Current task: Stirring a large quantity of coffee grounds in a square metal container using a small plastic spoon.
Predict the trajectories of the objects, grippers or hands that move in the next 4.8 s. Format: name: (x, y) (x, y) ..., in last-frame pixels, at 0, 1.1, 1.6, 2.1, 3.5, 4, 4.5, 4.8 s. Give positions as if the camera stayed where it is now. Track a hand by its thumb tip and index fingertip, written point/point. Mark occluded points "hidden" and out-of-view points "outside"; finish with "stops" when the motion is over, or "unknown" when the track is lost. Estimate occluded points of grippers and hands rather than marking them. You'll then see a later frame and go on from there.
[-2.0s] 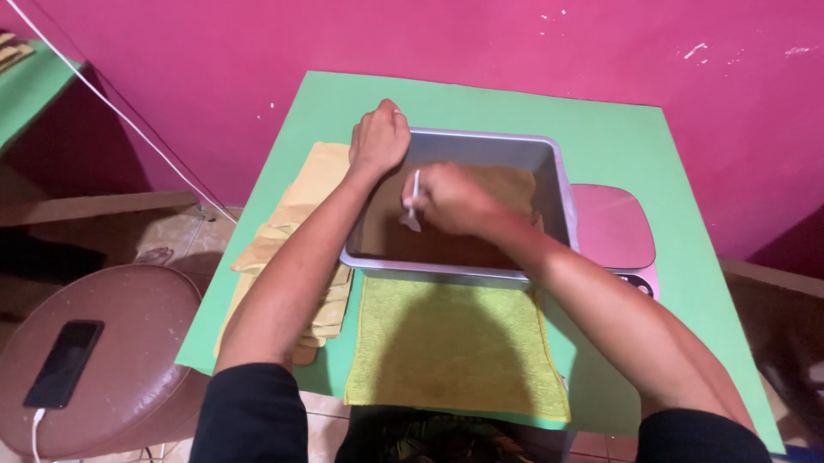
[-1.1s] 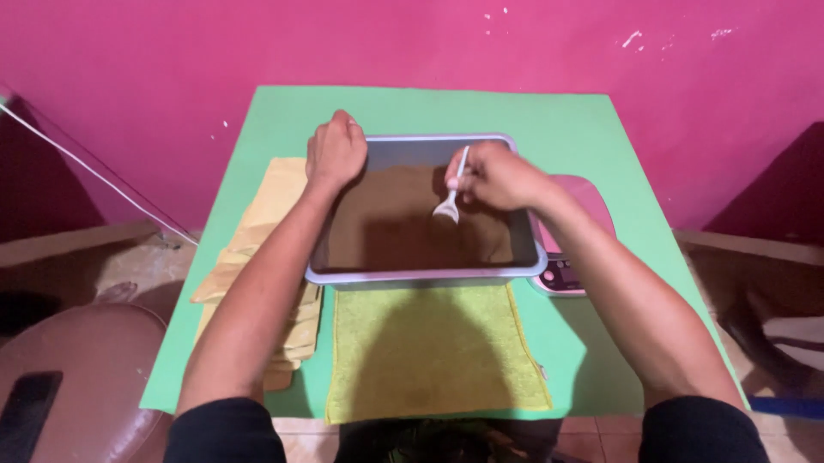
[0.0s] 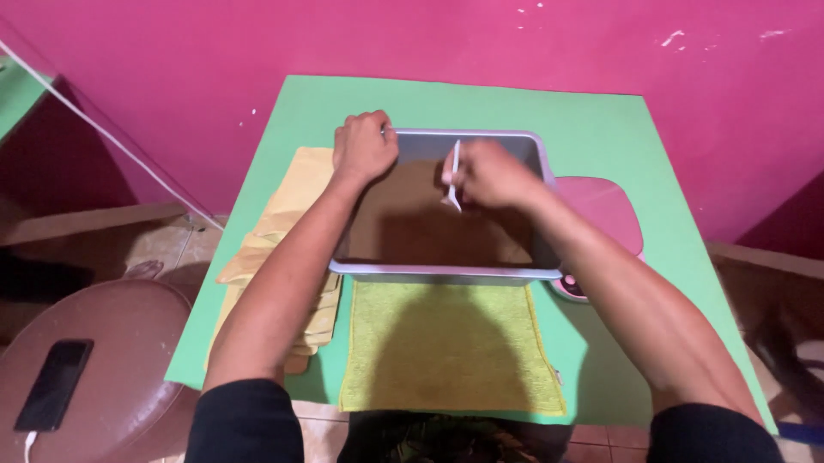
small white plastic spoon: (453, 180) (453, 162) (446, 179) (461, 165) (469, 157) (465, 157) (444, 171) (433, 179)
right hand: (443, 177)/(446, 176) (449, 157)/(446, 146) (443, 176)/(437, 163) (456, 156)/(453, 150) (465, 155)/(461, 150) (462, 141)/(457, 137) (433, 165)/(434, 162) (424, 177)/(422, 175)

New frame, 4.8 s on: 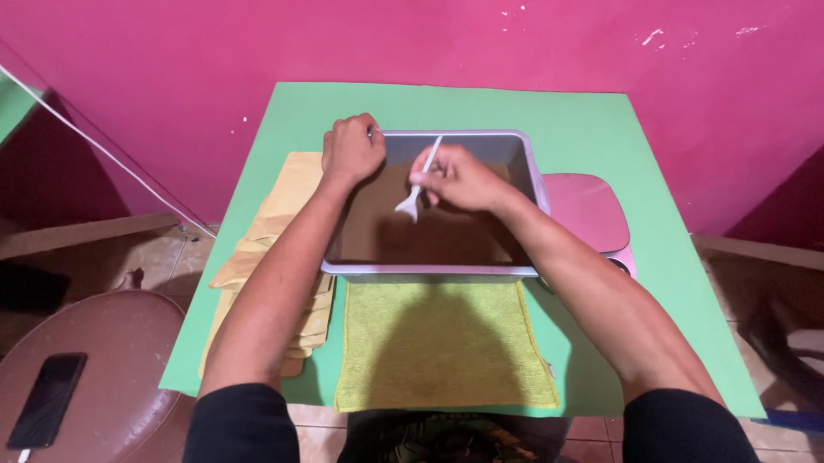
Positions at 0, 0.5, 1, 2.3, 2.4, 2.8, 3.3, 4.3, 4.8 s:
small white plastic spoon: (421, 180) (410, 175) (420, 179) (480, 181) (487, 170) (489, 180) (412, 185) (391, 173) (427, 185)
left hand: (377, 132)/(375, 138) (377, 132)/(375, 139) (378, 131)/(376, 137) (378, 131)/(376, 139) (377, 132)/(375, 138) (376, 133)/(374, 140) (361, 117)/(367, 128) (360, 112)/(363, 130) (357, 111)/(363, 132)
right hand: (412, 178)/(410, 177) (405, 176)/(398, 175) (410, 180)/(408, 184) (466, 180)/(473, 182) (475, 166)/(480, 170) (476, 183)/(484, 187) (404, 184)/(404, 186) (380, 171)/(382, 180) (418, 194)/(423, 195)

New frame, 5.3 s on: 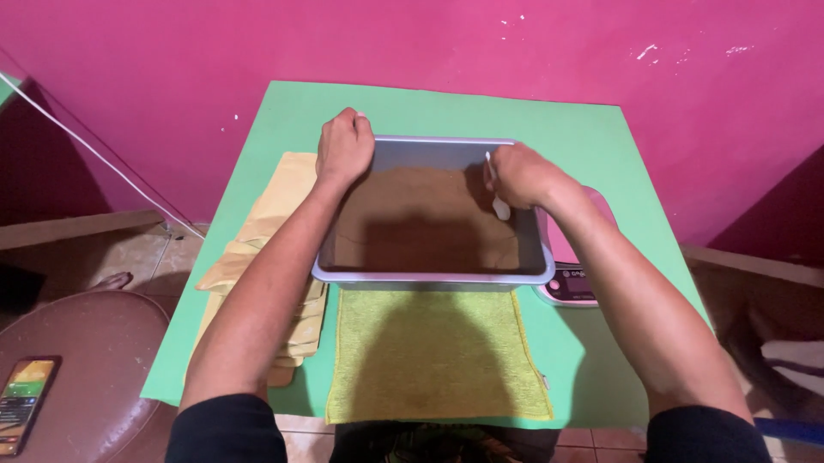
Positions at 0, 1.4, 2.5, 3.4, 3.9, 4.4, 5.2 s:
small white plastic spoon: (496, 188) (415, 188) (399, 175) (396, 176) (433, 203) (491, 193) (487, 202)
left hand: (357, 116)/(363, 135) (361, 118)/(362, 135) (358, 114)/(362, 134) (354, 112)/(362, 134) (365, 117)/(367, 138) (382, 137)/(377, 143) (378, 136)/(376, 144)
right hand: (490, 190)/(492, 191) (413, 182)/(408, 184) (400, 177)/(391, 176) (394, 175)/(389, 177) (427, 208)/(426, 210) (479, 206)/(493, 215) (480, 213)/(481, 213)

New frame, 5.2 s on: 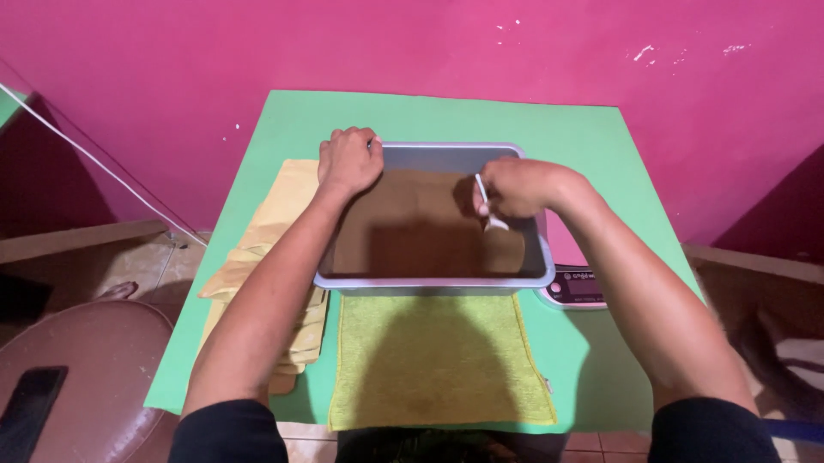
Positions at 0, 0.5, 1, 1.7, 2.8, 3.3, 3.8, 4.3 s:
small white plastic spoon: (487, 205) (483, 180) (461, 188) (455, 173) (403, 184) (392, 191) (424, 198) (414, 184)
right hand: (480, 216)/(481, 216) (482, 180)/(474, 178) (450, 198)/(450, 198) (452, 169)/(447, 166) (400, 183)/(398, 180) (390, 194)/(385, 192) (412, 210)/(412, 210) (414, 178)/(410, 178)

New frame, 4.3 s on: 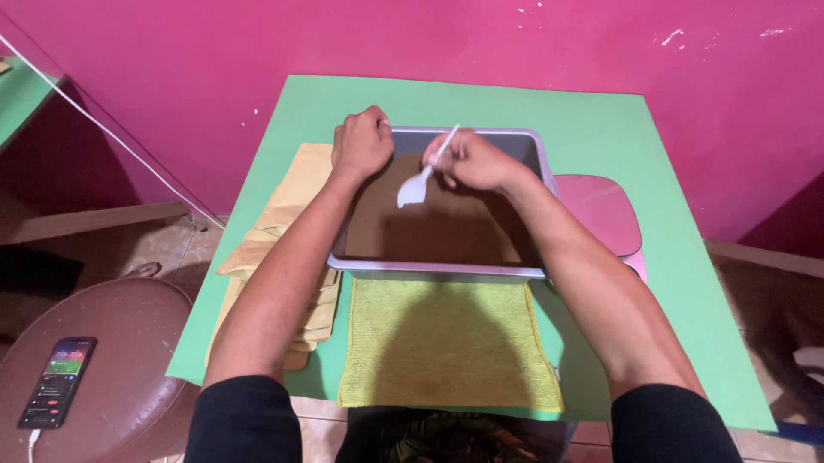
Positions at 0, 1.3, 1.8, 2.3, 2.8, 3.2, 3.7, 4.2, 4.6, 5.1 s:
small white plastic spoon: (427, 168) (421, 167) (424, 169) (437, 165) (461, 148) (467, 153) (479, 160) (477, 174) (455, 181) (447, 154)
right hand: (427, 163)/(424, 163) (414, 164)/(415, 170) (419, 170)/(419, 167) (428, 162)/(429, 157) (460, 133)/(460, 133) (459, 141)/(461, 146) (470, 168)/(476, 166) (469, 179)/(466, 184) (444, 192)/(446, 194) (448, 146)/(446, 143)

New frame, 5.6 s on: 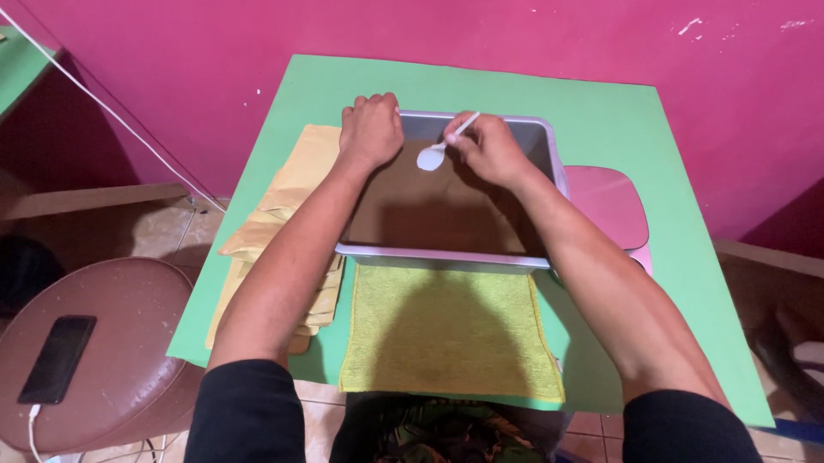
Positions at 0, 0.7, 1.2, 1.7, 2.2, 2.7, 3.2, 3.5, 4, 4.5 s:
small white plastic spoon: (445, 143) (437, 151) (433, 175) (449, 147) (441, 166) (445, 166) (452, 152) (445, 155) (440, 176) (443, 157)
right hand: (445, 135)/(445, 132) (439, 146)/(433, 143) (424, 187)/(422, 186) (444, 153)/(436, 142) (436, 176)/(428, 165) (436, 175)/(435, 169) (446, 144)/(447, 132) (436, 163)/(434, 153) (433, 194)/(432, 185) (434, 164)/(433, 154)

